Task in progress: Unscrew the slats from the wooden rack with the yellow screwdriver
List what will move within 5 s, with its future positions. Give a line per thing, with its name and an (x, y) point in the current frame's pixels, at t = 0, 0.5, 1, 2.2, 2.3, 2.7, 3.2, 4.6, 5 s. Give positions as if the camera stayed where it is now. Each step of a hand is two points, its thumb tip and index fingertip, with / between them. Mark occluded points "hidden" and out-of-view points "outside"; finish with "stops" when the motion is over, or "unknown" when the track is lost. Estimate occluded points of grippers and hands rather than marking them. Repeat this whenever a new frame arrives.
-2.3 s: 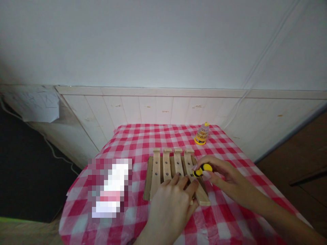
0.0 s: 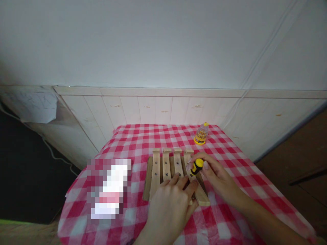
yellow and black screwdriver: (197, 167) (198, 166) (203, 165) (200, 168) (201, 168) (202, 168) (201, 167) (202, 166) (199, 167)
right hand: (200, 162)/(191, 166) (194, 165)/(186, 162) (211, 160)/(194, 164) (203, 166)/(197, 164) (200, 166)/(199, 165) (206, 161)/(190, 167) (198, 165)/(197, 165) (203, 164)/(191, 167) (200, 164)/(192, 164)

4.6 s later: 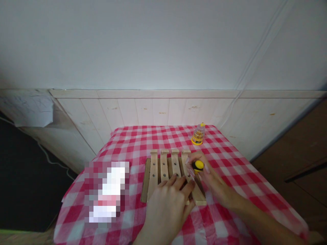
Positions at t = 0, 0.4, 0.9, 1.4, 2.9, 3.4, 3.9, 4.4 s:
yellow and black screwdriver: (197, 166) (194, 167) (199, 166) (215, 158) (213, 169) (202, 176) stops
yellow screwdriver bit holder: (197, 140) (197, 140) (197, 140) (197, 140) (197, 140) (197, 140) (208, 143) (191, 197)
clear plastic cover with yellow loop: (200, 131) (200, 131) (200, 131) (200, 131) (200, 131) (200, 131) (220, 134) (195, 167)
small metal screwdriver bit: hidden hidden hidden (198, 166) (217, 189) (207, 192) stops
left hand: (187, 195)/(195, 184) (188, 196)/(195, 184) (188, 197)/(195, 183) (188, 197)/(195, 183) (186, 196)/(194, 181) (186, 197)/(194, 182) (202, 201)/(198, 176) (196, 197)/(179, 158)
right hand: (199, 164)/(188, 167) (196, 163)/(189, 164) (191, 167)/(190, 167) (223, 147)/(214, 155) (202, 151)/(208, 163) (195, 132)/(207, 123) (216, 127)/(213, 130) (188, 165)/(182, 159)

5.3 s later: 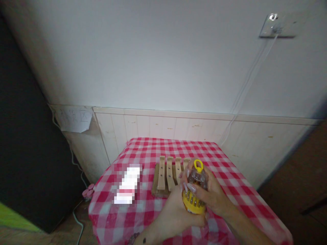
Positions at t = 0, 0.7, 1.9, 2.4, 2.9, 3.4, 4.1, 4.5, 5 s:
yellow screwdriver bit holder: (194, 202) (194, 206) (183, 199) (181, 210) (172, 208) (173, 189) stops
clear plastic cover with yellow loop: (197, 181) (203, 196) (185, 183) (183, 198) (173, 197) (175, 180) stops
wooden rack with four slats: (175, 177) (175, 177) (175, 177) (176, 177) (171, 167) (167, 159) stops
left hand: (209, 222)/(205, 189) (201, 220)/(203, 213) (197, 217)/(198, 197) (194, 226)/(192, 211) (183, 219)/(179, 209) (182, 193)/(176, 177) (181, 197)/(171, 174) (180, 196)/(170, 173) (180, 197)/(172, 178)
right hand: (189, 187)/(190, 178) (196, 183)/(199, 201) (189, 167)/(187, 160) (185, 161)/(183, 162) unknown

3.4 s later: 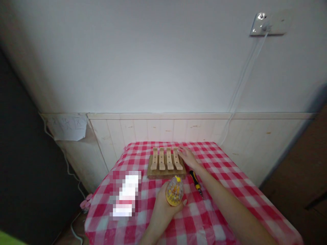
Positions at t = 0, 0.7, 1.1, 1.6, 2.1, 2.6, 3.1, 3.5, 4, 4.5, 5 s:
clear plastic cover with yellow loop: (176, 186) (179, 188) (177, 188) (177, 188) (178, 186) (176, 188) (184, 179) (217, 174) (212, 180) stops
left hand: (184, 200)/(177, 183) (183, 204)/(172, 180) (182, 203)/(171, 179) (183, 204)/(172, 184) (181, 203)/(177, 183) (183, 205)/(181, 187) (185, 207)/(177, 184) (183, 198)/(178, 186) (184, 201)/(179, 190) (184, 205)/(177, 188) (185, 205)/(175, 184)
right hand: (178, 148)/(177, 144) (179, 189)/(171, 185) (169, 192)/(173, 177) (176, 190)/(170, 188) (170, 184)/(173, 172) (170, 174)/(174, 190) (181, 161)/(184, 176) (213, 159)/(213, 166) (212, 168)/(215, 164) (192, 180)/(189, 174) (192, 175)/(191, 165)

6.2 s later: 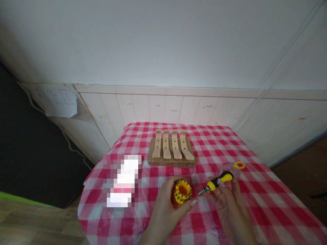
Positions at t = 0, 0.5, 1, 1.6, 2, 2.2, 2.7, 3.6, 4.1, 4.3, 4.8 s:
yellow and black screwdriver: (216, 182) (221, 186) (226, 190) (222, 191) (222, 192) (219, 193) (217, 194) (225, 194) (222, 193) stops
yellow screwdriver bit holder: (182, 192) (184, 195) (184, 196) (185, 194) (184, 195) (184, 195) (184, 195) (187, 199) (185, 197) (185, 196) (188, 200)
small metal screwdriver bit: (197, 195) (200, 196) (201, 196) (197, 194) (211, 202) (218, 204) (220, 205) (205, 210) (202, 205) (201, 204) (201, 203)
left hand: (192, 199)/(184, 181) (193, 202)/(187, 182) (192, 205)/(188, 184) (191, 203)/(189, 180) (192, 204)/(188, 178) (193, 204)/(189, 179) (193, 203)/(189, 181) (194, 210)/(187, 184) (192, 207)/(186, 184) (193, 206)/(186, 183) (196, 210)/(191, 190)
right hand: (217, 180)/(221, 172) (222, 183)/(227, 182) (225, 187)/(232, 185) (219, 188)/(228, 189) (224, 190)/(220, 182) (224, 192)/(219, 187) (220, 197)/(221, 189) (225, 190)/(225, 188) (221, 188)/(225, 182) (220, 188)/(224, 181) (219, 189)/(226, 178)

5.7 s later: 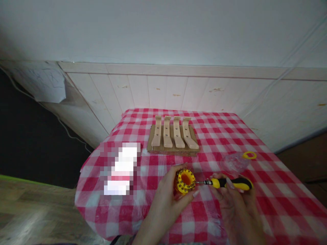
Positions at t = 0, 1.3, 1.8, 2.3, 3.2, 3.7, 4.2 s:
yellow and black screwdriver: (226, 183) hidden hidden (192, 238) (168, 219) (166, 219) (164, 218)
small metal screwdriver bit: (199, 182) hidden hidden hidden (195, 174) hidden hidden
left hand: (196, 190)/(188, 168) outside/(210, 244) outside (198, 233)/(199, 235) (178, 207)/(179, 216) (177, 207)/(178, 216) (174, 205)/(178, 213)

